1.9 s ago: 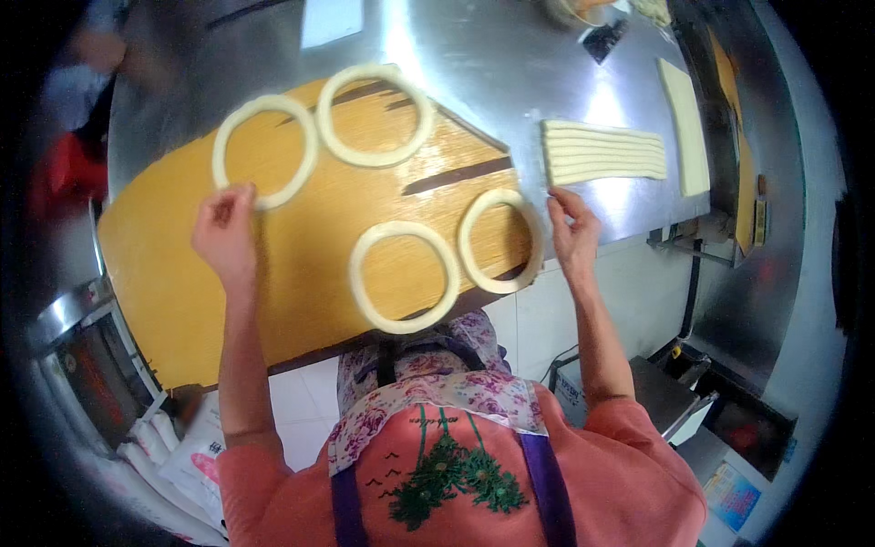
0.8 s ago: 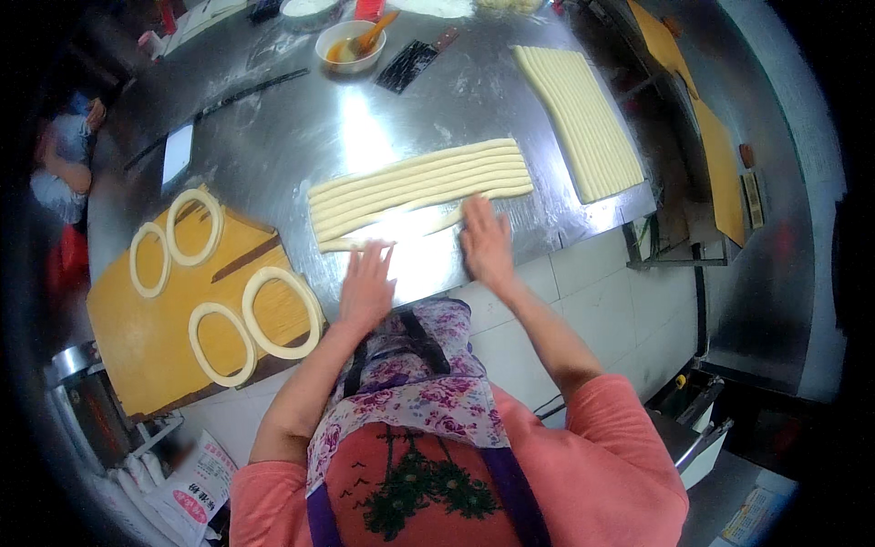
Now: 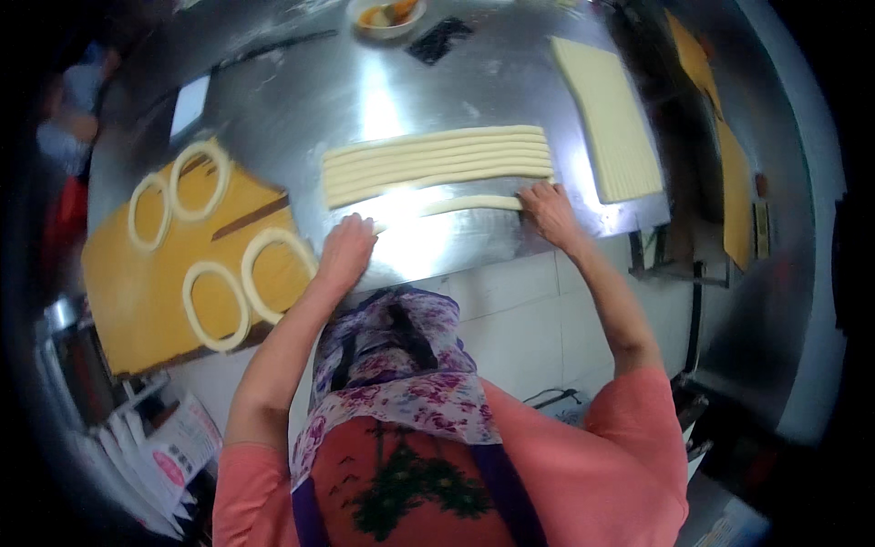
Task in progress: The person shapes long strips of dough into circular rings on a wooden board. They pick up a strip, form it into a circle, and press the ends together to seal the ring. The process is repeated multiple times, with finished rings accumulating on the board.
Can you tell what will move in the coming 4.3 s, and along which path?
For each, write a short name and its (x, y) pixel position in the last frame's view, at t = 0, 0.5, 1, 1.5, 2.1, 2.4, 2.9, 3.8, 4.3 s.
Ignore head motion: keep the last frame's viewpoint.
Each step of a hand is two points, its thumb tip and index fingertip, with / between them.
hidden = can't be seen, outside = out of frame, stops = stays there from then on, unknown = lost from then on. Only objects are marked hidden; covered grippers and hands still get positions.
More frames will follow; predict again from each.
long pale dough strip: (440, 206) (350, 279) (141, 294) (146, 288) (141, 287) (150, 282) (145, 285) (156, 282) (140, 292)
left hand: (371, 239)/(371, 229) (297, 294)/(297, 287) (176, 331)/(171, 328) (165, 309)/(156, 300) (190, 351)/(187, 333) (169, 296)/(162, 279) (192, 348)/(194, 336) (172, 299)/(159, 277) (192, 347)/(190, 334)
right hand: (531, 211)/(525, 198) (486, 263)/(502, 248) (193, 308)/(200, 288) (195, 275)/(196, 268) (205, 337)/(202, 330) (195, 283)/(193, 269) (200, 336)/(200, 331) (207, 282)/(204, 267) (199, 341)/(200, 336)

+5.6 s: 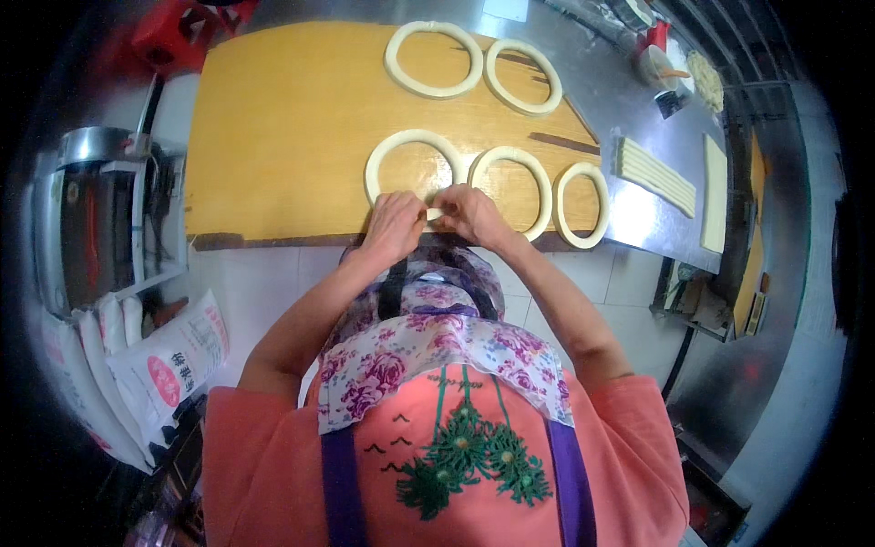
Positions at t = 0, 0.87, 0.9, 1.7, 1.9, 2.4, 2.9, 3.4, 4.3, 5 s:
left hand: (422, 224)/(421, 212) (410, 216)/(409, 210) (411, 216)/(410, 209) (415, 220)/(415, 211) (404, 221)/(411, 206) (406, 229)/(411, 216) (412, 221)/(415, 212) (415, 221)/(417, 215) (416, 223)/(420, 198) (417, 214)/(421, 190)
right hand: (444, 219)/(439, 209) (435, 217)/(434, 210) (434, 216)/(433, 209) (433, 221)/(429, 210) (428, 224)/(427, 211) (437, 230)/(433, 217) (438, 222)/(436, 210) (434, 223)/(432, 215) (429, 227)/(429, 218) (426, 232)/(425, 217)

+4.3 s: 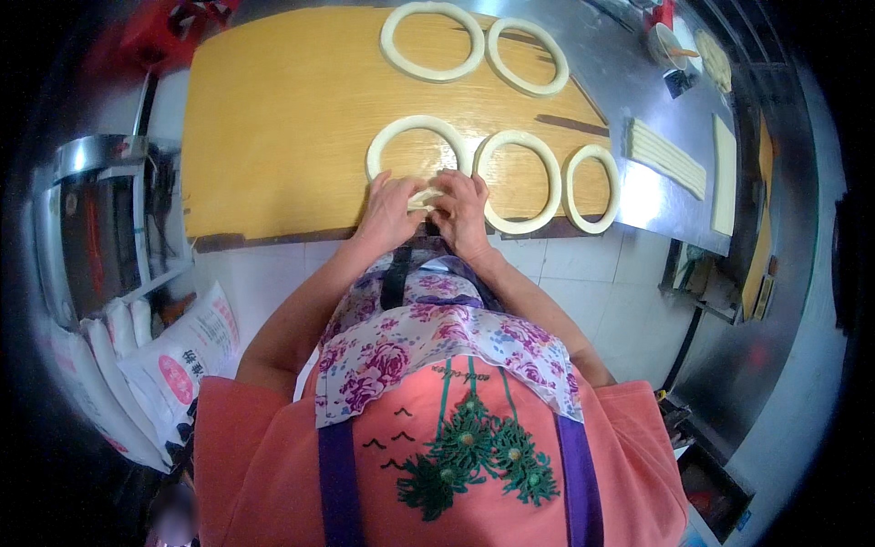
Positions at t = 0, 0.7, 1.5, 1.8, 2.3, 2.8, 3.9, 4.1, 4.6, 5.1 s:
long pale dough strip: (418, 122) (419, 121) (421, 121) (420, 121) (406, 127) (410, 127) (431, 133) (430, 136) (429, 137) (423, 127)
left hand: (419, 211)/(422, 185) (421, 201)/(424, 176) (427, 196)/(426, 180) (428, 205)/(431, 192) (415, 241)/(432, 219) (387, 153)/(375, 141) (389, 225)/(405, 209) (394, 229)/(406, 211) (385, 211)/(390, 189) (408, 142)/(401, 121)
right hand: (434, 214)/(433, 205) (430, 220)/(429, 204) (470, 230)/(470, 220) (471, 226)/(472, 216) (457, 166)/(461, 152) (439, 142)/(451, 131) (449, 235)/(441, 214) (425, 242)/(419, 214) (452, 217)/(448, 199) (451, 151)/(452, 129)

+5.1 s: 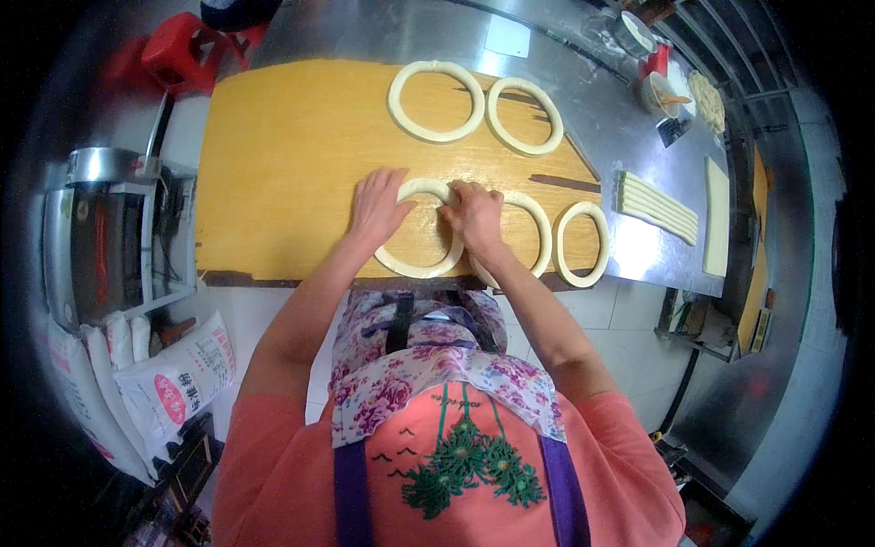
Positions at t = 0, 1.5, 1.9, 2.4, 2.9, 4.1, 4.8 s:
long pale dough strip: (424, 185) (414, 182) (399, 189) (403, 185) (413, 181) (443, 188) (433, 187)
left hand: (410, 198)/(404, 178) (404, 225)/(395, 204) (387, 209)/(380, 197) (389, 207)/(380, 197) (402, 269)/(408, 250) (416, 196)/(429, 171) (456, 252)/(450, 220)
right hand: (449, 208)/(451, 187) (456, 215)/(456, 194) (408, 203)/(392, 177) (428, 188)/(420, 173) (416, 280)/(413, 266) (455, 273)/(458, 258) (603, 321)/(609, 310)

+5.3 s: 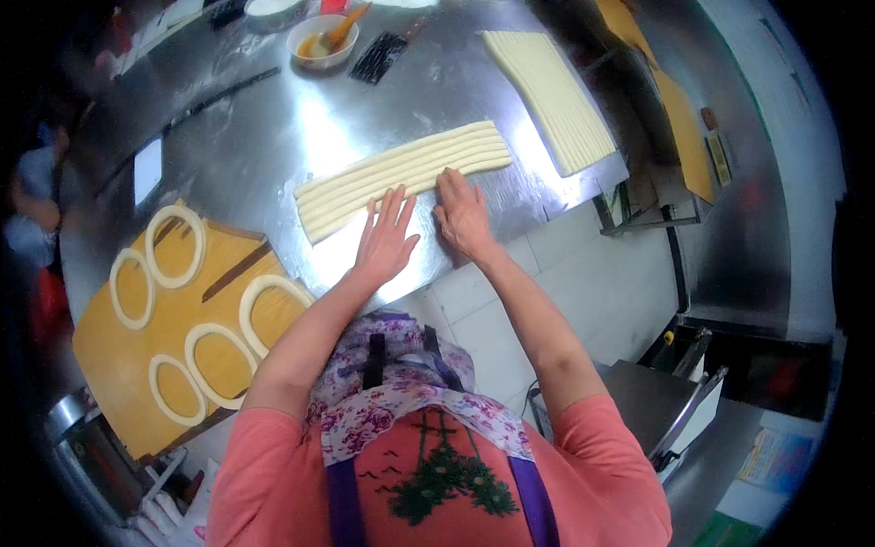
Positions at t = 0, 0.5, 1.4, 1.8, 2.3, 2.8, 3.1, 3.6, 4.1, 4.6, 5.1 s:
long pale dough strip: (413, 187) (412, 206) (448, 224) (441, 230) (444, 225) (433, 224) (441, 227) (301, 370) (139, 379) (100, 304) (97, 295)
left hand: (415, 234)/(409, 196) (371, 234)/(354, 202) (362, 276)/(355, 264) (348, 286)/(344, 272) (341, 294)/(334, 285) (339, 291)/(331, 280) (367, 284)/(361, 275) (230, 422)/(228, 416) (107, 421)/(104, 416) (118, 360)/(115, 359) (104, 333)/(101, 327)
right hand: (441, 208)/(444, 178) (462, 194)/(460, 165) (520, 194)/(514, 185) (531, 192)/(524, 174) (366, 275)/(357, 270) (529, 190)/(524, 179) (541, 190)/(544, 188) (418, 254)/(408, 240) (156, 292)/(159, 285) (143, 325)/(143, 312) (136, 320)/(132, 307)

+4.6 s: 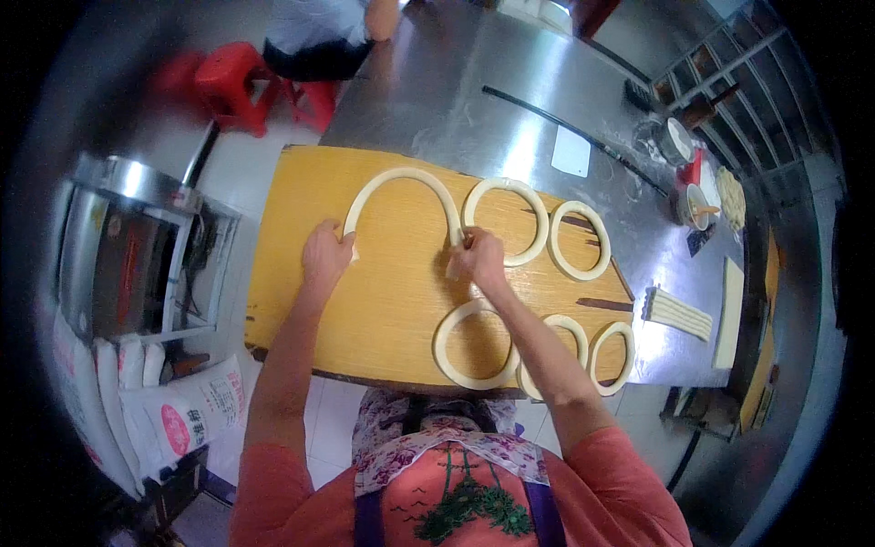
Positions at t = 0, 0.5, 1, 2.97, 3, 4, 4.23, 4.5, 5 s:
left hand: (347, 232)/(333, 225) (365, 194)/(359, 184) (383, 248)/(401, 237) (415, 245)/(413, 236) (415, 244)/(414, 236) (405, 237)/(408, 225) (408, 235)/(406, 228) stops
right hand: (455, 248)/(461, 236) (453, 236)/(460, 222) (428, 260)/(419, 243) (431, 245)/(433, 229) (431, 244)/(434, 230) (427, 241)/(426, 234) (428, 239)/(427, 233) (428, 240)/(427, 231) (423, 244)/(420, 232)

